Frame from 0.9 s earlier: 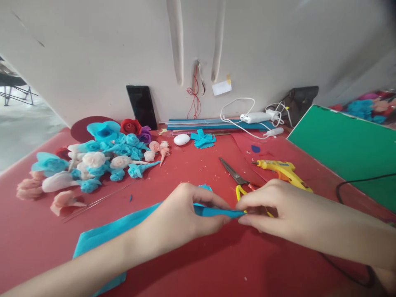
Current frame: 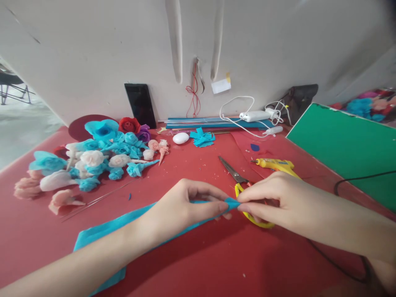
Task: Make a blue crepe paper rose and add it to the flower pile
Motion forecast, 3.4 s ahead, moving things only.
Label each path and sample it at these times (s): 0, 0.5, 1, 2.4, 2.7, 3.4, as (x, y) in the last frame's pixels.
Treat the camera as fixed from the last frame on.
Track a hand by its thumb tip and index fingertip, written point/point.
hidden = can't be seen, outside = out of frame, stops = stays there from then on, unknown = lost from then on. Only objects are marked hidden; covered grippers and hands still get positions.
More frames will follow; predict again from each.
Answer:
rolled blue crepe paper cone: (217, 202) (215, 199) (215, 197) (195, 181) stops
left hand: (232, 207)/(234, 209) (233, 208)/(232, 206) (234, 204)/(231, 202) (208, 182)/(207, 182) stops
right hand: (238, 205)/(255, 224) (246, 204)/(257, 221) (244, 200)/(251, 215) (283, 166)/(285, 167) (288, 162)/(287, 161) (254, 186)/(271, 178)

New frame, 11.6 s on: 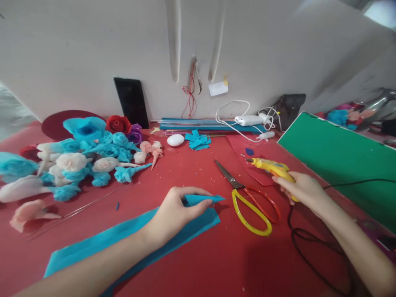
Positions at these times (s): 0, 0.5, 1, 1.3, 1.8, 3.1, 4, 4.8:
yellow hot glue gun: (278, 170) (263, 181) stops
right hand: (272, 177)/(278, 186) (247, 192)/(245, 180) (220, 207)/(218, 199) (217, 206)/(218, 201) (219, 204)/(219, 202) (218, 202)/(220, 201) (217, 200)/(221, 197) (218, 201)/(222, 197)

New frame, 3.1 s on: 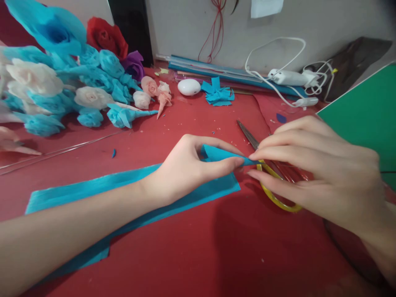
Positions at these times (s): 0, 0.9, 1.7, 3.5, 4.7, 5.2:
right hand: (253, 164)/(257, 163) (251, 162)/(260, 158) (254, 162)/(262, 157) (261, 155)/(263, 162) (259, 160)/(254, 157) (266, 161)/(253, 163)

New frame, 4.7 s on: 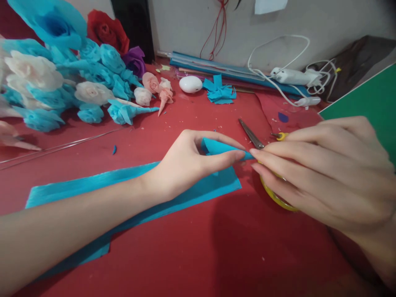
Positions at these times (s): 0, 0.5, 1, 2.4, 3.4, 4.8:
rolled blue crepe paper cone: (225, 149) (225, 149) (227, 152) (230, 154) (255, 111) (298, 105)
left hand: (249, 154)/(247, 156) (249, 155)/(248, 157) (250, 158)/(247, 157) (247, 132)/(247, 149) (231, 131)/(237, 140) unknown
right hand: (262, 159)/(257, 155) (269, 159)/(255, 161) (260, 157)/(255, 150) (262, 157)/(257, 152) (280, 129)/(264, 137) (301, 170)/(278, 166)

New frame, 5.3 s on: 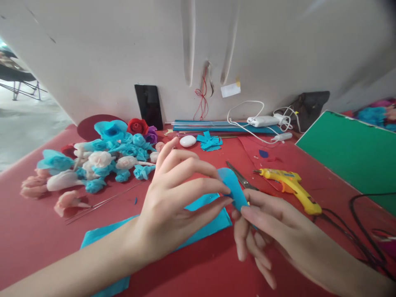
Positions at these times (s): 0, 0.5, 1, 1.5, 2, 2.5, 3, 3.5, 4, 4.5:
rolled blue crepe paper cone: (232, 186) (233, 189) (231, 190) (230, 191) (229, 188) (230, 190) (227, 191) (228, 194) (229, 194) (230, 199)
left hand: (227, 197)/(226, 197) (227, 197)/(228, 197) (224, 194)/(222, 197) (224, 198)/(225, 200) (223, 195)/(229, 207) (223, 194)/(225, 205) (228, 197)/(217, 203) (227, 199)/(220, 199) (226, 197)/(219, 198) (221, 194)/(226, 203)
right hand: (233, 205)/(225, 220) (233, 209)/(233, 222) (232, 211)/(234, 222) (230, 211)/(233, 221) (233, 211)/(235, 227) (232, 207)/(233, 226) (230, 206)/(230, 227) (241, 208)/(241, 198) (241, 210)/(235, 202) (236, 210)/(227, 199)

